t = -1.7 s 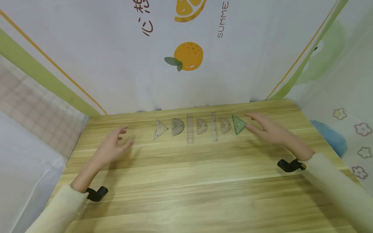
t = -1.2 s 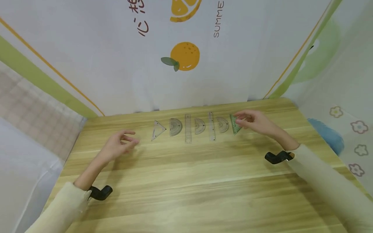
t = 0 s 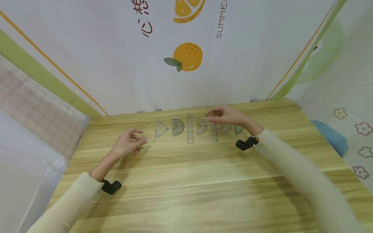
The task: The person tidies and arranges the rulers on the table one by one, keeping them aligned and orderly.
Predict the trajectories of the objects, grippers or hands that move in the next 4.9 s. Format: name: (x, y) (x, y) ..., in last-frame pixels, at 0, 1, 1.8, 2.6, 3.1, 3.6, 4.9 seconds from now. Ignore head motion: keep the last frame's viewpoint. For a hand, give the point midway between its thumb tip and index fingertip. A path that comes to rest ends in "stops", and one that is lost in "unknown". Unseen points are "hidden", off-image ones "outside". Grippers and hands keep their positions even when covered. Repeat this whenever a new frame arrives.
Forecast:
left hand: (141, 137) (144, 134) (145, 134) (146, 134) (148, 132) (151, 133) (151, 134)
right hand: (204, 118) (192, 118) (186, 119) (174, 120) (167, 122) (163, 123) (158, 123)

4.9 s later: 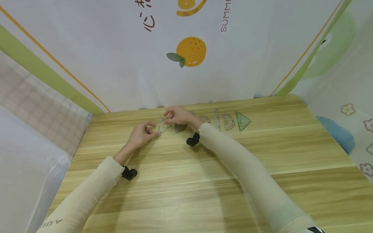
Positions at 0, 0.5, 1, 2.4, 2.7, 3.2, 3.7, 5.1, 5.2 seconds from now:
right hand: (161, 120) (159, 120) (157, 119) (156, 120) (156, 120) (156, 120) (156, 120) (154, 115) (154, 115)

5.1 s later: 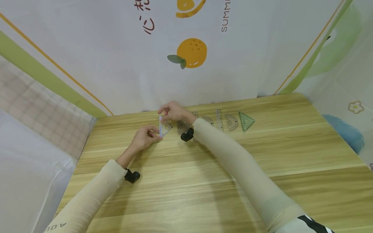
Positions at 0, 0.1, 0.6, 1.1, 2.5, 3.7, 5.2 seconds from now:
clear triangular set square: (164, 127) (164, 127) (164, 127) (163, 127) (173, 127) (181, 132) (174, 152)
left hand: (157, 136) (157, 136) (158, 137) (157, 137) (165, 139) (173, 146) (165, 168)
right hand: (157, 117) (156, 118) (156, 116) (156, 116) (167, 115) (175, 120) (169, 140)

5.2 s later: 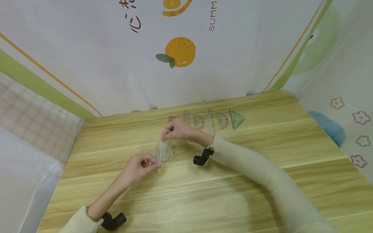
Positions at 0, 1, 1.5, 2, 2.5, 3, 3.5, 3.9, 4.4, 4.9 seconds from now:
clear triangular set square: (165, 152) (163, 159) (163, 161) (163, 163) (163, 163) stops
left hand: (156, 168) (155, 176) (154, 177) (155, 179) (155, 179) (155, 180) (155, 178) (153, 174) (152, 168) (153, 164)
right hand: (159, 140) (159, 147) (158, 148) (158, 151) (158, 152) (157, 153) (157, 154) (161, 151) (164, 150) (168, 149)

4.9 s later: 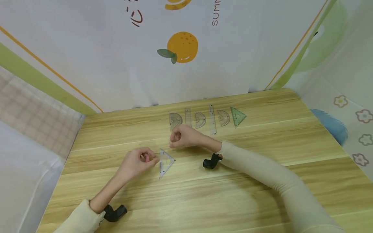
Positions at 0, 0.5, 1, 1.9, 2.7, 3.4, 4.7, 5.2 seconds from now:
left hand: (154, 161) (154, 157) (159, 153) (175, 143) (193, 134) (209, 129) (232, 124) (236, 123)
right hand: (169, 146) (171, 144) (175, 141) (195, 134) (215, 125) (230, 117) (235, 111) (234, 110)

